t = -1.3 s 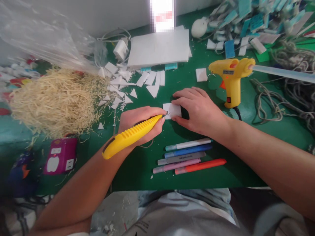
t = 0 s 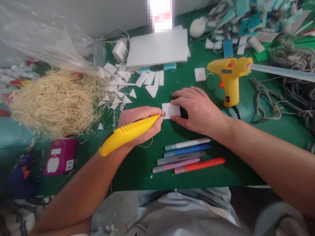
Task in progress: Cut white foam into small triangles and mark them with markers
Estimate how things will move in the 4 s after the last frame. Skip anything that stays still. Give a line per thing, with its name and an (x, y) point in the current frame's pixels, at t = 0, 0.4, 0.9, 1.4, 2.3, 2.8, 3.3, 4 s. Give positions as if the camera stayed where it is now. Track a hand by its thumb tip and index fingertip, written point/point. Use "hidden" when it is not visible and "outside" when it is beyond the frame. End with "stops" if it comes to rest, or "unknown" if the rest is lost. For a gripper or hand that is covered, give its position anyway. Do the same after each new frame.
yellow utility knife: (130, 133) (133, 134) (129, 129) (130, 130) (137, 137) (134, 138) (136, 138) (126, 137)

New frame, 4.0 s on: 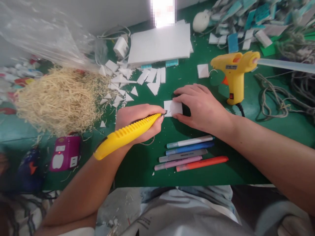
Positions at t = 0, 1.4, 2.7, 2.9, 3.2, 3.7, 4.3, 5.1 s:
yellow utility knife: (127, 134) (142, 133) (142, 123) (143, 123) (150, 129) (143, 130) (145, 125) (140, 125)
left hand: (161, 115)/(165, 116) (166, 115)/(170, 117) (168, 111)/(170, 106) (168, 111)/(170, 107) (172, 112)/(174, 111) (167, 113)/(170, 113) (169, 111)/(171, 109) (166, 112)/(169, 111)

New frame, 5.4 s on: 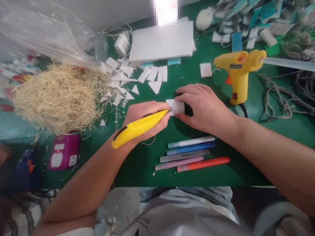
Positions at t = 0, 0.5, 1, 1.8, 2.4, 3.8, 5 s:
yellow utility knife: (139, 128) (138, 128) (139, 128) (131, 130) (143, 132) (139, 134) (140, 130)

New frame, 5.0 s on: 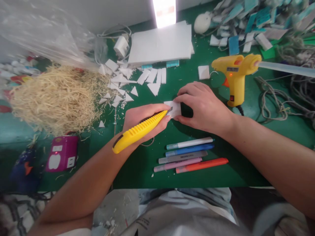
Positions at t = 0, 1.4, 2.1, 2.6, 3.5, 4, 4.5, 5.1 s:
yellow utility knife: (139, 131) (146, 130) (134, 129) (138, 130) (138, 128) (142, 129) (135, 128) (137, 128)
left hand: (166, 114)/(169, 109) (171, 115)/(174, 114) (163, 111)/(166, 109) (166, 114)/(167, 111) (166, 114)/(168, 111) (169, 114)/(172, 114) (165, 114)/(168, 113) (166, 115)/(170, 116)

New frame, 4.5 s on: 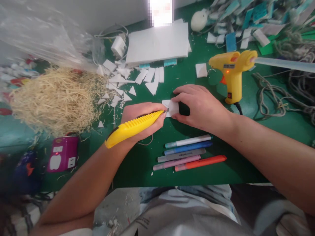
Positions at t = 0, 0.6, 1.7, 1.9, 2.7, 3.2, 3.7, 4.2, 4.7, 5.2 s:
yellow utility knife: (133, 128) (135, 127) (134, 128) (132, 129) (131, 130) (130, 129) (127, 130) (123, 129) (125, 127) (128, 130)
left hand: (162, 113)/(166, 112) (164, 113)/(168, 115) (163, 115)/(166, 116) (162, 115)/(166, 118) (160, 118)/(164, 119) (159, 117)/(162, 119) (158, 117)/(162, 117) (156, 116)/(161, 118) (157, 116)/(161, 117) (159, 118)/(162, 119)

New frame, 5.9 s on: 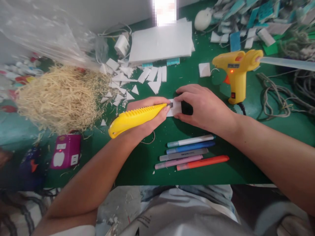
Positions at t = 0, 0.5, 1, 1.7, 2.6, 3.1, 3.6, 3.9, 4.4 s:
yellow utility knife: (137, 119) (141, 123) (147, 126) (133, 130) (140, 120) (144, 127) (127, 128) (132, 125) (136, 125)
left hand: (167, 106)/(168, 104) (169, 109)/(168, 107) (171, 110)/(173, 110) (163, 116)/(166, 117) (168, 109)/(168, 106) (170, 112)/(172, 112) (163, 113)/(165, 114) (163, 106)/(164, 101) (160, 103)/(161, 97)
right hand: (177, 113)/(172, 105) (177, 113)/(172, 105) (177, 113)/(173, 105) (177, 113)/(174, 103) (177, 113)/(172, 104) (177, 113)/(173, 105) (178, 113)/(173, 104) (184, 112)/(170, 99) (181, 110)/(170, 97)

